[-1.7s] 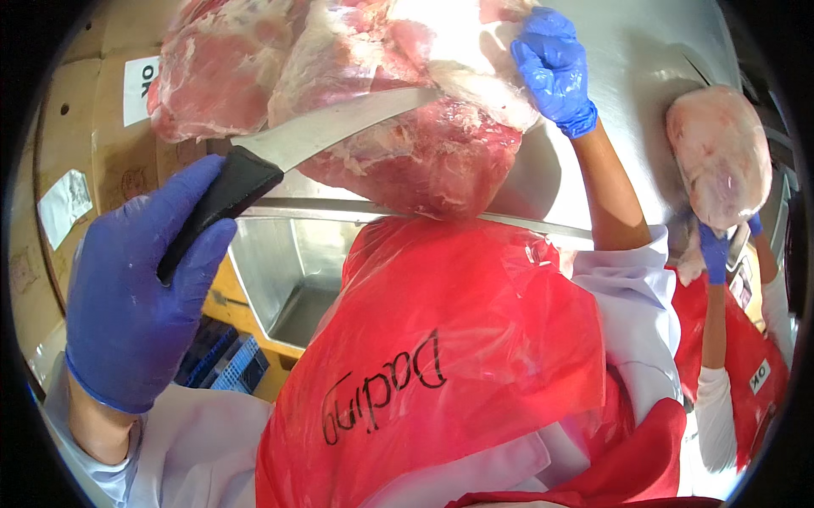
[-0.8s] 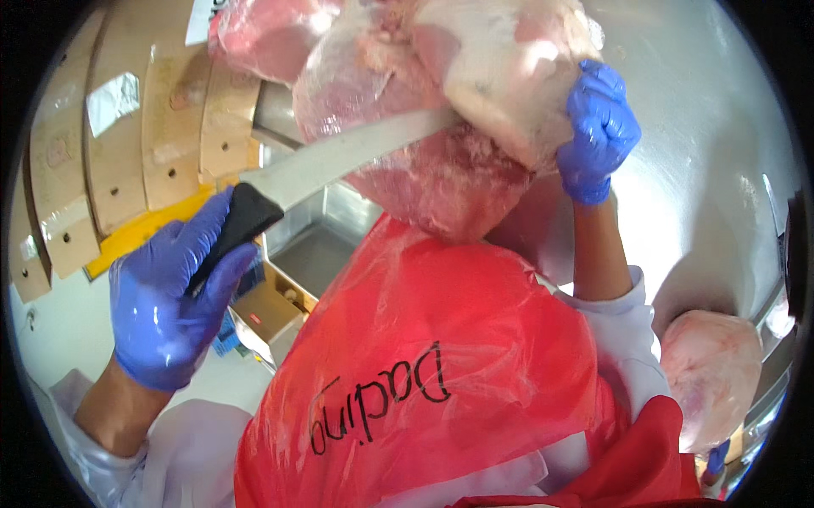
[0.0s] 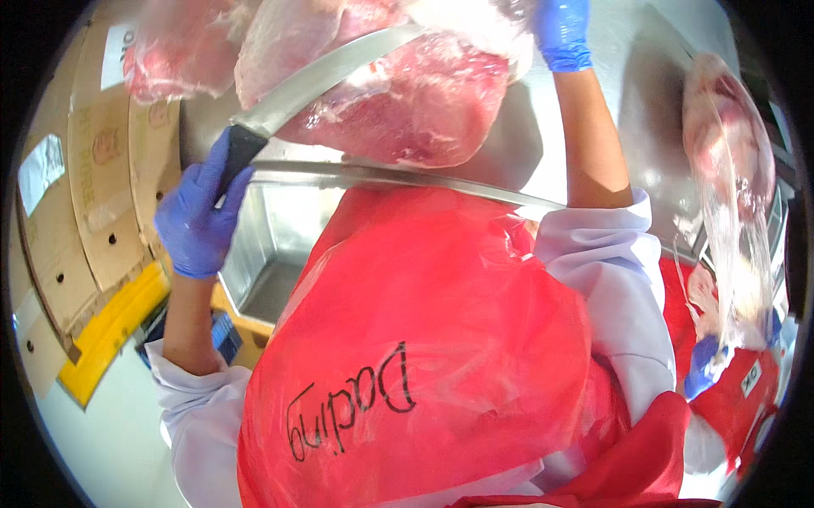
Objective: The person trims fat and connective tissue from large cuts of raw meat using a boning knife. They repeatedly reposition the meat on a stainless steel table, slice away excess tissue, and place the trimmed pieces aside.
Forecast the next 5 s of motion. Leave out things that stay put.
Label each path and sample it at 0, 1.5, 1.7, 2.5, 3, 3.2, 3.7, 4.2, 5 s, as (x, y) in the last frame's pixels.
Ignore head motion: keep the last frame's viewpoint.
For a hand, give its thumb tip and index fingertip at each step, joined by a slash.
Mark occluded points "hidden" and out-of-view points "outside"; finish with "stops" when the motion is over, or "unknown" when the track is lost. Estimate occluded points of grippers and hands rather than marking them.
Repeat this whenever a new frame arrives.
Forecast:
curved knife with black handle: (299, 91) (401, 148) (402, 128) (462, 68) (425, 97) (387, 139) (397, 145) (394, 149) (363, 132)
large raw pork leg with white fat: (388, 70) (422, 86) (424, 83) (422, 72) (457, 64) (447, 73) (455, 86) (464, 97) (453, 92)
left hand: (237, 175)/(225, 134) (344, 221)/(327, 176) (345, 190)/(331, 147) (409, 50)/(351, 18) (353, 119)/(311, 81) (319, 189)/(298, 168) (327, 208)/(311, 192) (324, 211)/(305, 194) (295, 184)/(275, 153)
right hand: outside outside outside outside (570, 40)/(564, 12) (547, 120)/(561, 67) (543, 134)/(561, 128) (549, 147)/(565, 145) (570, 130)/(592, 141)

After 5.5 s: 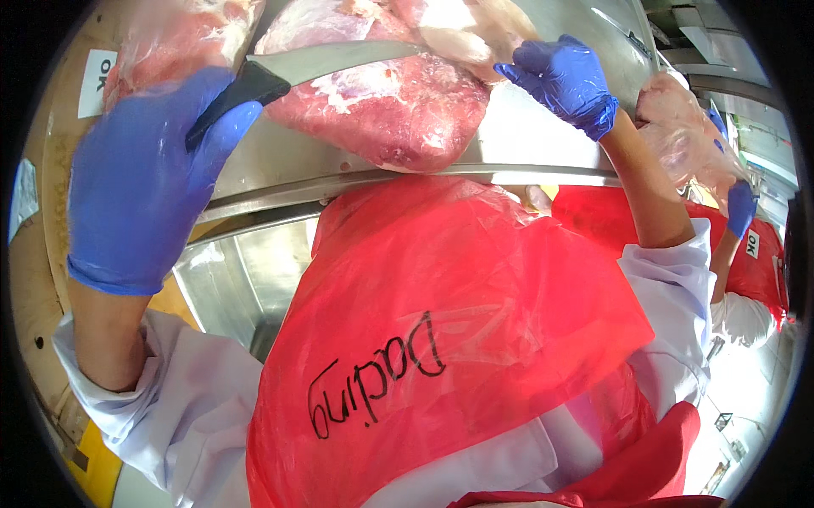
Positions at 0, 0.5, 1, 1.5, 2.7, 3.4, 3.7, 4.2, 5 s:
curved knife with black handle: (299, 66) outside outside (282, 0) (330, 103) (277, 89) (277, 88) (247, 103) (336, 23)
large raw pork leg with white fat: (388, 76) (398, 43) (409, 17) (411, 14) (394, 40) (378, 50) (375, 51) (385, 56) (402, 63)
clear plastic wrapping bag: hidden hidden outside outside (484, 9) (466, 85) (462, 84) (463, 118) (443, 113)
left hand: (231, 120)/(212, 77) outside unknown
right hand: (504, 72)/(521, 64) (515, 30)/(527, 57) (500, 42)/(517, 52) (489, 19)/(499, 34) (504, 39)/(502, 73) outside outside (499, 24)/(498, 13) (518, 26)/(512, 36)

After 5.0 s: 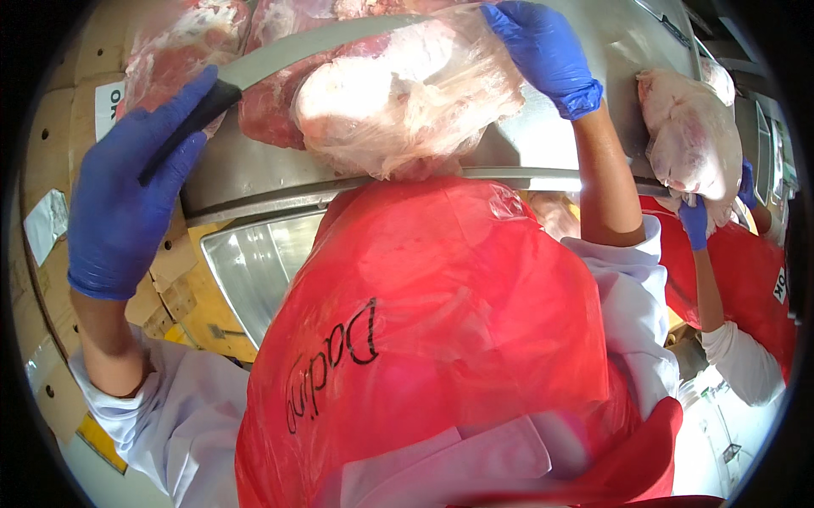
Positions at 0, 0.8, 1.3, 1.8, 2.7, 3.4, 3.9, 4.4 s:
curved knife with black handle: (267, 61) outside (339, 77) (331, 104) (264, 130) (269, 144) stops
large raw pork leg with white fat: (375, 74) (354, 63) (367, 77) (376, 83) (356, 48) (342, 64) (341, 51) (348, 54)
clear plastic wrapping bag: (426, 121) (403, 126) (407, 121) (414, 122) (370, 129) (364, 148) (369, 162) (374, 174)
left hand: (186, 141)/(203, 81) (265, 18)/outside (289, 167)/(290, 107) (305, 179)/(295, 138) (258, 193)/(241, 170) (273, 171)/(258, 162) (346, 180)/(339, 149) (364, 197)/(353, 178)
right hand: (492, 12)/(496, 25) outside outside outside (442, 126)/(416, 112) (419, 153)/(396, 146) (401, 180)/(394, 159) (404, 180)/(394, 162)

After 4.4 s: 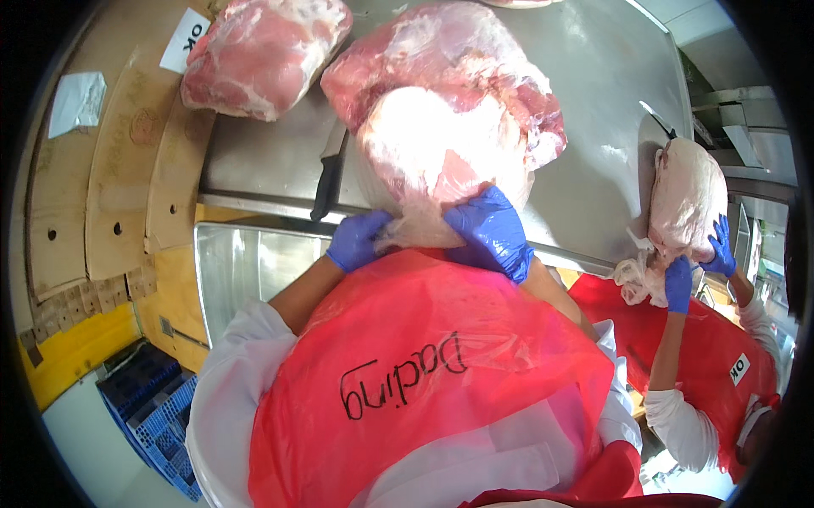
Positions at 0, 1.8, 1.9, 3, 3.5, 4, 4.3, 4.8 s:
large raw pork leg with white fat: (443, 104) (439, 104) (437, 104) (398, 98) (377, 100) (439, 104) (447, 123) (471, 132)
clear plastic wrapping bag: (422, 226) (497, 204) (493, 197) (485, 195) (480, 207) (463, 154) (405, 174) (432, 161)
left hand: (399, 245)/(394, 223) (520, 197)/(530, 189) (512, 174)/(517, 166) (477, 153)/(522, 147) (482, 160)/(482, 158) (481, 143)/(486, 139) (502, 156)/(510, 148) (501, 147)/(510, 140)
right hand: (454, 241)/(452, 221) (534, 246)/(566, 219) (538, 239)/(581, 209) (507, 243)/(497, 232) (512, 258)/(505, 243) (532, 244)/(528, 206) (588, 239)/(553, 219) (578, 213)/(572, 200)

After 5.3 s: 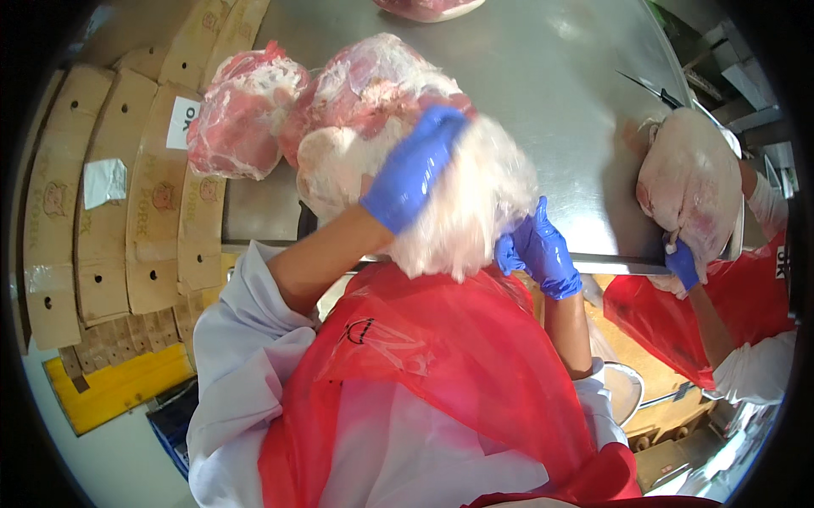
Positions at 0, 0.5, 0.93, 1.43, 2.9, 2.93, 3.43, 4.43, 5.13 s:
curved knife with black handle: (307, 222) (307, 222) (307, 222) (312, 208) (379, 49) (380, 49) (370, 55) (336, 70) (367, 111)
large raw pork leg with white fat: (375, 124) (375, 124) (373, 111) (368, 117) (361, 133) (361, 135) (361, 139) (358, 139) (399, 95)
clear plastic wrapping bag: (468, 203) (449, 241) (429, 199) stops
left hand: (456, 142)/(471, 132) (442, 216)/(457, 193) (363, 200)/(370, 178) (316, 226)/(298, 215) (286, 21)/(316, 7) (289, 20)/(320, 7) (292, 35)/(324, 21) (275, 84)/(297, 61) (319, 157)/(333, 125)
right hand: (530, 203)/(495, 219) (421, 153)/(442, 166) (438, 152)/(440, 153) (424, 180)/(438, 179) (411, 183)/(410, 172) (411, 184)/(410, 173) (411, 186)/(407, 181) (423, 174)/(417, 153) (441, 141)/(438, 146)

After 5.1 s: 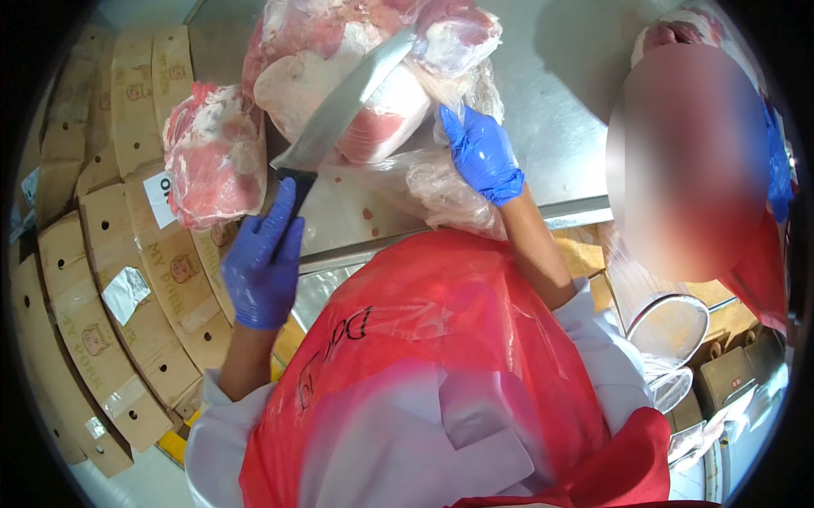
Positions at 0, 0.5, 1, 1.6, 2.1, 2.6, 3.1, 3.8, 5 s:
curved knife with black handle: (324, 127) (218, 198) (218, 199) (164, 175) (180, 163) (221, 69) (242, 138) (341, 155) (355, 131)
large raw pork leg with white fat: (362, 66) (356, 86) (364, 109) (344, 108) (353, 100) (364, 91) (365, 100) (372, 105) (382, 91)
left hand: (294, 224)/(286, 184) (184, 278)/(170, 238) (188, 271)/(177, 231) (117, 245)/(118, 196) (148, 269)/(142, 211) (163, 217)/(158, 153) (200, 227)/(193, 170) (335, 230)/(312, 201) (347, 193)/(323, 170)
right hand: (441, 115)/(440, 116) (467, 98)/(477, 114) (522, 78)/(507, 92) (506, 96)/(494, 124) (505, 110)/(496, 132) (469, 151)/(472, 165) (462, 145)/(459, 121) (453, 118)/(453, 143) (467, 113)/(465, 133)

